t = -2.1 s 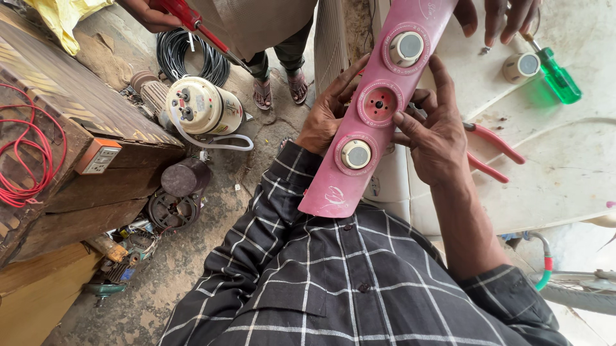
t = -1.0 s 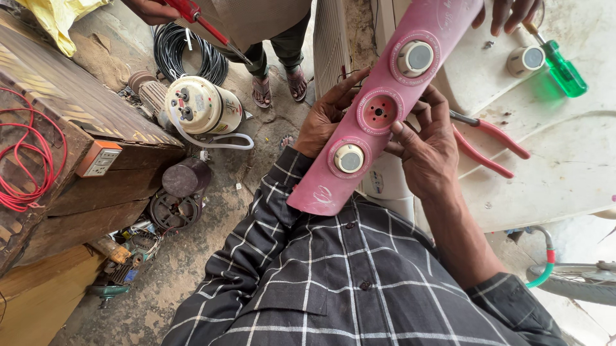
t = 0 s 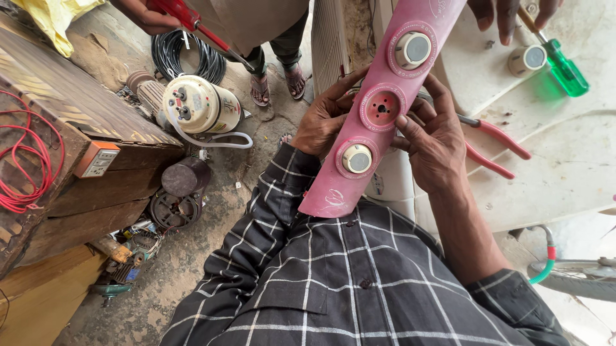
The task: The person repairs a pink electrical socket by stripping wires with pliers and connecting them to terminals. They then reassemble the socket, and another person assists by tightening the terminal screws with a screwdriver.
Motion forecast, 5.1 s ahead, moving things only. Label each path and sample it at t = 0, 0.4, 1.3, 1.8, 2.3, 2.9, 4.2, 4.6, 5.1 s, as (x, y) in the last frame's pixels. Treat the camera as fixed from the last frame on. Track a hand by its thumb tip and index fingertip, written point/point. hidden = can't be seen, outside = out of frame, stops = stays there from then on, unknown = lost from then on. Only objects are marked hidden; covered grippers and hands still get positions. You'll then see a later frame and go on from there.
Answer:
pink control panel with knobs: (382, 108) (383, 109) (369, 110) (367, 104) (367, 107) (375, 111) (378, 119) stops
left hand: (358, 113)/(365, 68) (352, 111)/(366, 66) (352, 114)/(356, 69) (347, 107)/(350, 68) (348, 111)/(351, 76) (358, 116)/(362, 83) (362, 123)/(364, 91) (364, 122)/(368, 91) (366, 124)/(370, 92)
right hand: (400, 116)/(420, 72) (401, 119)/(420, 76) (384, 121)/(409, 78) (385, 116)/(444, 53) (377, 126)/(412, 53) (383, 126)/(424, 54) (412, 120)/(400, 99) (399, 124)/(382, 113) (401, 126)/(386, 113)

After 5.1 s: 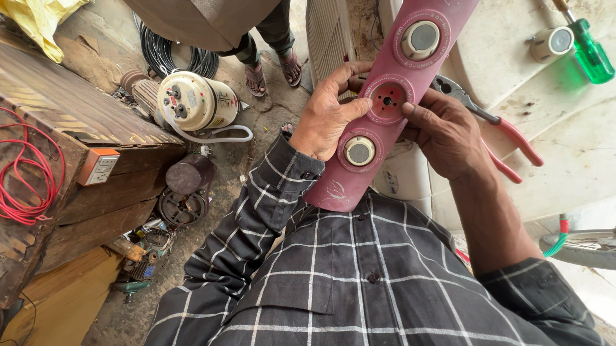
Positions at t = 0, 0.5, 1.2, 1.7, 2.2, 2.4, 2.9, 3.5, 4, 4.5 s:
left hand: (372, 104)/(377, 68) (373, 110)/(377, 67) (368, 102)/(366, 54) (368, 99)/(360, 47) (367, 96)/(356, 41) (366, 96)/(356, 40) (366, 95)/(354, 43) (367, 96)/(357, 47) (368, 95)/(368, 67) (368, 93)/(363, 55)
right hand: (411, 104)/(394, 90) (410, 109)/(393, 96) (408, 104)/(392, 85) (413, 100)/(394, 83) (412, 97)/(394, 80) (411, 98)/(397, 69) (409, 96)/(397, 71) (411, 96)/(396, 80) (414, 96)/(397, 84) (414, 90)/(395, 79)

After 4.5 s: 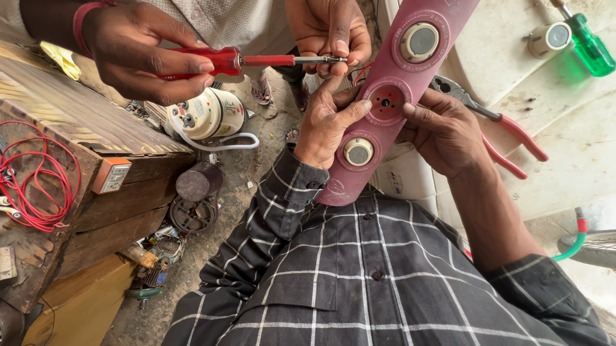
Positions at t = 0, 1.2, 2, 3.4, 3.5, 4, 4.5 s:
pink control panel with knobs: (386, 102) (391, 96) (393, 98) (395, 89) (395, 89) (398, 89) (399, 85)
left hand: (368, 105)/(364, 68) (320, 129)/(349, 144) (305, 119)/(321, 131) (298, 111)/(283, 96) (302, 109)/(288, 95) (335, 134)/(301, 129) (388, 157)/(379, 148)
right hand: (412, 103)/(394, 92) (410, 102)/(391, 91) (414, 102)/(396, 89) (416, 94)/(399, 82) (416, 94)/(399, 81) (418, 94)/(400, 82) (423, 103)/(408, 83)

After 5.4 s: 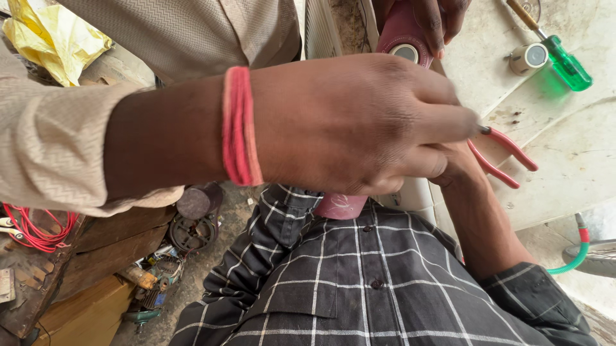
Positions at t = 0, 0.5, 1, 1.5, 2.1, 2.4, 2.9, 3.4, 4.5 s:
left hand: (399, 175)/(413, 158) (401, 157)/(424, 138) (393, 159)/(399, 149) (396, 173)/(396, 170) (405, 172)/(405, 167) (393, 198)/(448, 165) (376, 161)/(374, 152) (397, 138)/(370, 131) (351, 146)/(337, 149)
right hand: (395, 123)/(387, 109) (412, 123)/(398, 106) (399, 114)/(388, 98) (405, 110)/(390, 96) (411, 104)/(390, 93) (416, 99)/(392, 89) (408, 103)/(389, 89) (406, 108)/(390, 96) (406, 119)/(393, 104)

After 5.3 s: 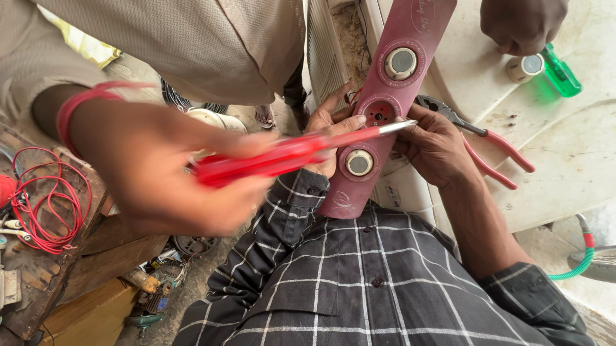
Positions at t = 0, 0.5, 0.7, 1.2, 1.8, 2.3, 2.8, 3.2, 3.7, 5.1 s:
left hand: (367, 110)/(366, 68) (364, 119)/(355, 80) (363, 121)/(353, 82) (365, 122)/(356, 81) (365, 123)/(356, 83) (363, 124)/(354, 86) (323, 128)/(340, 123) (333, 173)/(315, 160) (343, 159)/(328, 148) (362, 150)/(373, 145)
right hand: (403, 114)/(387, 107) (404, 116)/(388, 102) (406, 116)/(389, 102) (406, 115)/(387, 107) (406, 118)/(387, 109) (406, 117)/(388, 110) (405, 115)/(386, 108) (405, 114)/(385, 108) (406, 112)/(387, 106) (410, 105)/(394, 96)

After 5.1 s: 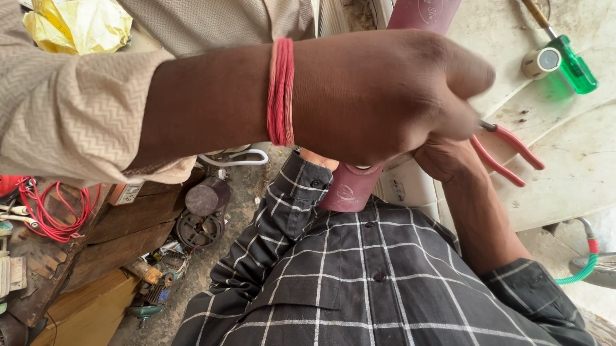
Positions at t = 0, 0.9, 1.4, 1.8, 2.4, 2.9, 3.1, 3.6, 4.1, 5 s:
pink control panel with knobs: (386, 108) (388, 103) (389, 102) (389, 101) (387, 104) (387, 105) (387, 104) (386, 103) (389, 100) (407, 80)
left hand: (364, 146)/(376, 141) (381, 121)/(374, 121) (388, 125)/(360, 115) (376, 107)/(373, 118) (367, 125)/(374, 116) (357, 116)/(362, 99) (362, 114)/(361, 89) (366, 111)/(357, 83) (369, 130)/(373, 111) (333, 126)/(331, 127)
right hand: (413, 101)/(397, 92) (413, 103)/(402, 91) (412, 104)/(402, 90) (411, 104)/(402, 93) (417, 113)/(408, 105) (411, 114)/(407, 108) (410, 109)/(399, 107) (408, 110)/(400, 108) (409, 113)/(402, 92) (540, 57)/(548, 37)

